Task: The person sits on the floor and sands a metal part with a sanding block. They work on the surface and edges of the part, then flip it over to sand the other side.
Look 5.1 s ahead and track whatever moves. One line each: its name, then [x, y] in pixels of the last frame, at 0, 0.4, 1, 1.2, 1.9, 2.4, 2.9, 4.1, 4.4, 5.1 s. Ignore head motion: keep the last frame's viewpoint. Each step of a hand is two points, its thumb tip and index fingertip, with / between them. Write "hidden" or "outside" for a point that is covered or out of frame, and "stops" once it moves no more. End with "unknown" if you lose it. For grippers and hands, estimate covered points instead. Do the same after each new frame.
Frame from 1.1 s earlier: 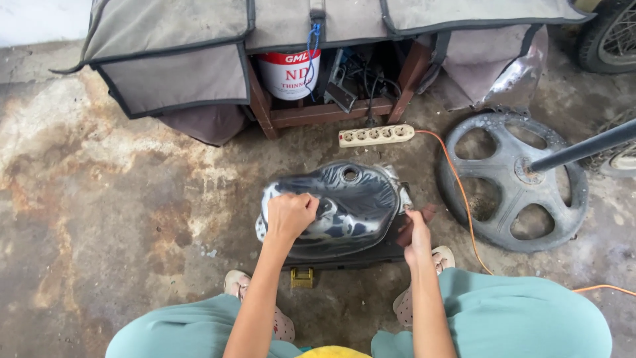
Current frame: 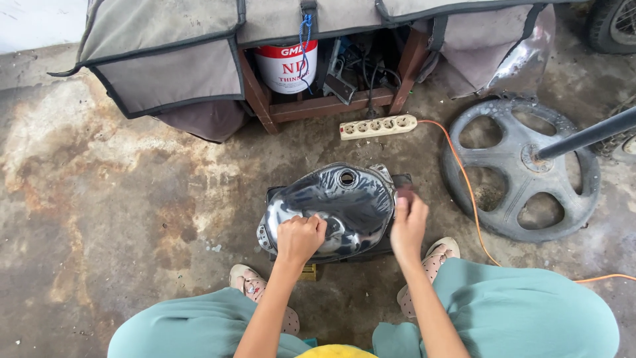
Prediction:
dark metal motorcycle fuel tank: [331, 212] [330, 208] [326, 210] [322, 212] stops
small reddish-brown sanding pad: [404, 197] [352, 232] [373, 224] [359, 230] [374, 224] [378, 227] [358, 236] [360, 229] [374, 225] [344, 230]
left hand: [314, 217]/[312, 227] [315, 232]/[310, 221] [309, 241]/[312, 225] [313, 241]/[315, 229] [317, 234]/[306, 218] stops
right hand: [402, 203]/[407, 196] [356, 246]/[348, 228] [376, 234]/[373, 217] [364, 237]/[360, 220] [373, 238]/[370, 218] [380, 236]/[379, 224] [364, 244]/[360, 230] [362, 239]/[361, 224] [373, 234]/[373, 222] [351, 236]/[344, 225]

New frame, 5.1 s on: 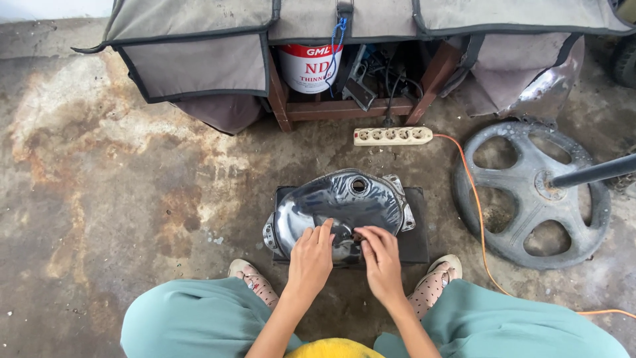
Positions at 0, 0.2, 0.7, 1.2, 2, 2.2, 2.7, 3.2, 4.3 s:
small reddish-brown sanding pad: [359, 237] [383, 233] [358, 237] [359, 233] [352, 235] [373, 232] [354, 238] stops
left hand: [333, 238]/[330, 220] [332, 237]/[330, 233] [332, 236]/[328, 235] [333, 233]/[328, 235] [332, 231]/[327, 225] stops
right hand: [366, 243]/[360, 231] [383, 239]/[380, 227] [368, 241]/[360, 231] [364, 239]/[355, 228] [359, 244]/[350, 233] [374, 241]/[371, 229] [361, 246]/[357, 232] stops

